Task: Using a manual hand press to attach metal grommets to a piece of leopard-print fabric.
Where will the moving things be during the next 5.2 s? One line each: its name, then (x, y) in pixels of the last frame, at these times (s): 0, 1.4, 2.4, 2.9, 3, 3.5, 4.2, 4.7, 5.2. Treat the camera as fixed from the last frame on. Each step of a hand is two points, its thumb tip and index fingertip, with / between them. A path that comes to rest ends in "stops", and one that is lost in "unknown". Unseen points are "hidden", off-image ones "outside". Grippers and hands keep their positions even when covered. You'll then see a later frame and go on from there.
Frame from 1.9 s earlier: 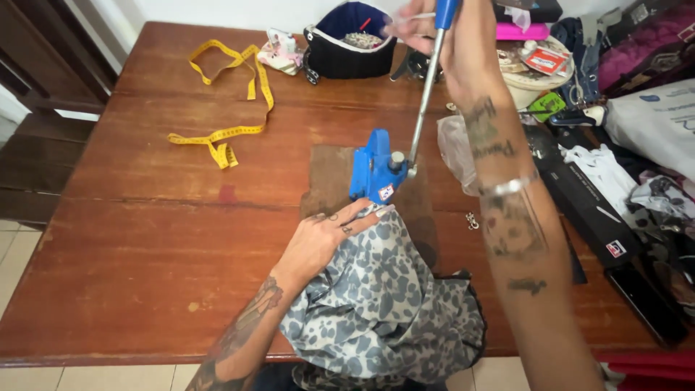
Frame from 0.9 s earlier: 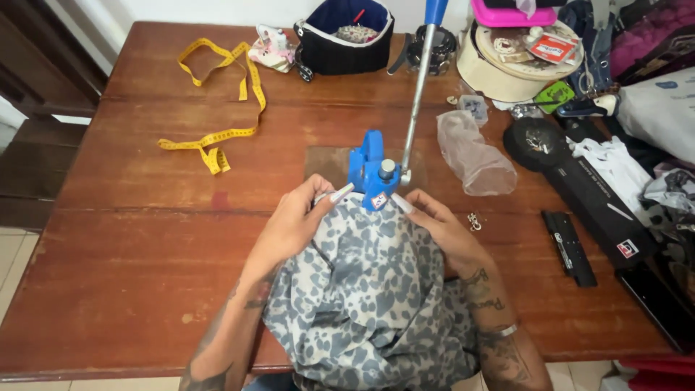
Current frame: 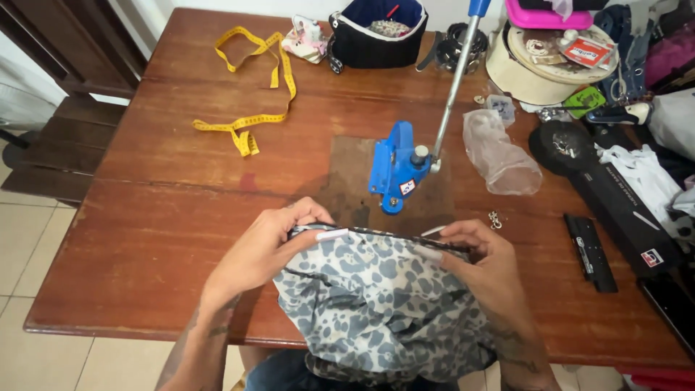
grey leopard-print fabric: (382, 304) (394, 318) (376, 314) (376, 314) (376, 314) (376, 314) (376, 314) (367, 321) (385, 306)
small metal grommet: hidden hidden (477, 202) (399, 200) (397, 199) (396, 201) stops
left hand: (319, 234)/(331, 232) (324, 254)/(320, 223) (330, 257)/(334, 228) (331, 254)/(335, 225) (332, 255)/(335, 227) (333, 254)/(336, 227) (336, 259)/(345, 226) (351, 256)/(349, 249) (373, 237)/(367, 227)
right hand: (431, 258)/(441, 237) (525, 242)/(531, 237) (487, 208)/(486, 199) (413, 204)/(416, 195) (408, 204)/(412, 194) (395, 199)/(393, 185) (406, 253)/(412, 251) (385, 260)/(394, 248) (409, 232)/(411, 221)

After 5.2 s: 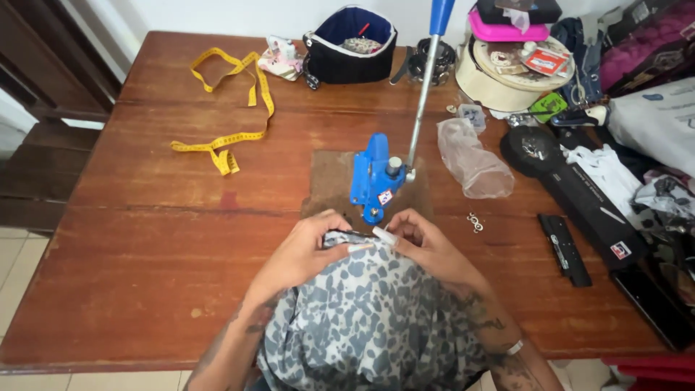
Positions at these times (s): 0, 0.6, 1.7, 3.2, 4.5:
grey leopard-print fabric: (369, 313) (370, 294) (366, 298) (366, 301) (375, 309)
left hand: (354, 246)/(347, 236) (353, 209)/(353, 217) (350, 207)/(350, 211) (345, 232)/(377, 216) (324, 226)/(371, 216)
right hand: (389, 238)/(390, 227) (399, 207)/(395, 216) (386, 203)/(388, 214) (385, 210)/(386, 217) unknown

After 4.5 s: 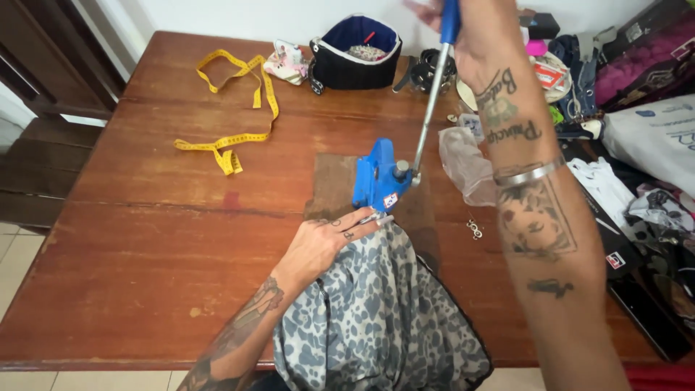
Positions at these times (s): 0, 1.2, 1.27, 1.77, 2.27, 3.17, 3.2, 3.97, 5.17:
grey leopard-print fabric: (378, 313) (366, 326) (362, 319) (363, 314) (380, 319) (378, 299) (378, 300) (378, 309) (370, 329)
hand press lever with blue grip: hidden (412, 293) (409, 284) (428, 251) (439, 84) stops
left hand: (329, 229)/(376, 220) (339, 236)/(376, 225) (332, 235)/(377, 223) (336, 236)/(377, 222) (330, 235)/(379, 223) (344, 200)/(341, 205) (343, 198)/(342, 204) (329, 214)/(329, 225) (275, 262)/(275, 260)

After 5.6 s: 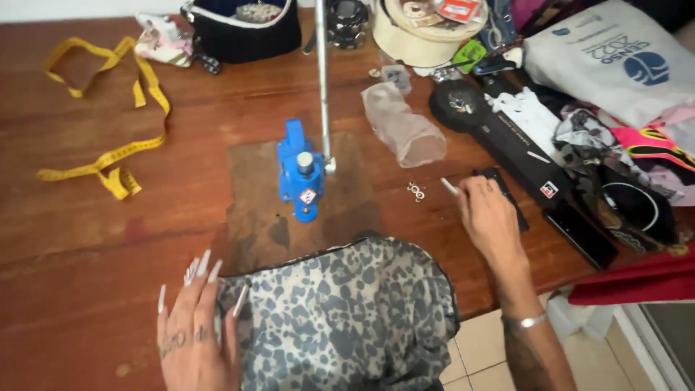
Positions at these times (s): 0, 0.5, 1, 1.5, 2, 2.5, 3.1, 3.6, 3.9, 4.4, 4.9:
grey leopard-print fabric: (339, 320) (326, 318) (326, 318) (326, 318) (326, 318) (322, 326) (318, 334) (335, 309) (336, 298) stops
small metal grommet: hidden hidden (405, 182) (312, 199) (312, 201) (312, 204) (312, 204) (312, 204) hidden hidden hidden
left hand: (230, 306)/(216, 275) (246, 338)/(247, 319) (245, 337)/(256, 312) (242, 348)/(253, 324) (239, 350)/(251, 326) (230, 297)/(216, 262) (255, 291)/(251, 274) (292, 230)/(295, 229) (296, 212)/(294, 212) (289, 206)/(288, 209) (293, 214)/(291, 216)
right hand: (459, 192)/(464, 194) (422, 189)/(426, 189) (411, 185)/(404, 192) (330, 199)/(328, 192) (311, 204)/(306, 189) (333, 250)/(331, 235) (322, 265)/(324, 248) (338, 215)/(332, 216) (334, 194)/(330, 196) (329, 194)/(333, 195) (326, 198)/(334, 198)

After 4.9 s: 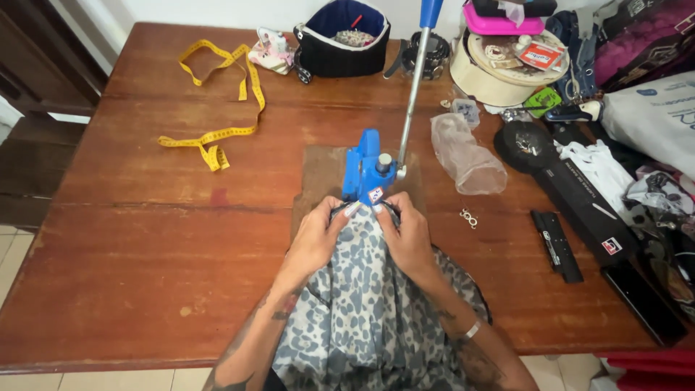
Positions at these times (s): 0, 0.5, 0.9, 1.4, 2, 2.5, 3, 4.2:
left hand: (348, 214)/(345, 217) (349, 217)/(346, 221) (348, 216)/(345, 221) (347, 215)/(345, 221) (346, 221)/(349, 189) (368, 221)/(368, 200) (362, 219)/(364, 201) (366, 215)/(367, 204)
right hand: (380, 207)/(387, 208) (380, 209)/(388, 211) (383, 211)/(383, 202) (373, 225)/(374, 210) (371, 217)/(371, 209) (366, 217)/(374, 212) (372, 236)/(389, 192) (479, 105)/(487, 66)

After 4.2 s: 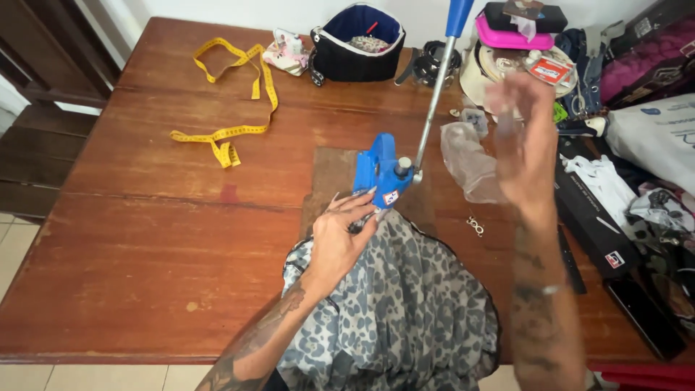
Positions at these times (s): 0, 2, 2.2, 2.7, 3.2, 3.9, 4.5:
grey leopard-print fabric: (391, 306) (380, 305) (382, 306) (387, 306) (390, 305) (376, 298) (373, 301)
hand press lever with blue grip: (440, 79) (406, 276) (405, 274) (450, 98) (432, 75) stops
left hand: (377, 217)/(378, 206) (372, 218)/(372, 208) (372, 218)/(372, 207) (371, 218)/(373, 207) (375, 224)/(369, 194) (345, 223)/(342, 211) (344, 230)/(345, 223)
right hand: (501, 112)/(508, 75) (376, 347)/(380, 352) (386, 368)/(381, 352) outside/(458, 14) (465, 27)/(445, 25) (410, 204)/(406, 206) (404, 213)/(399, 217)

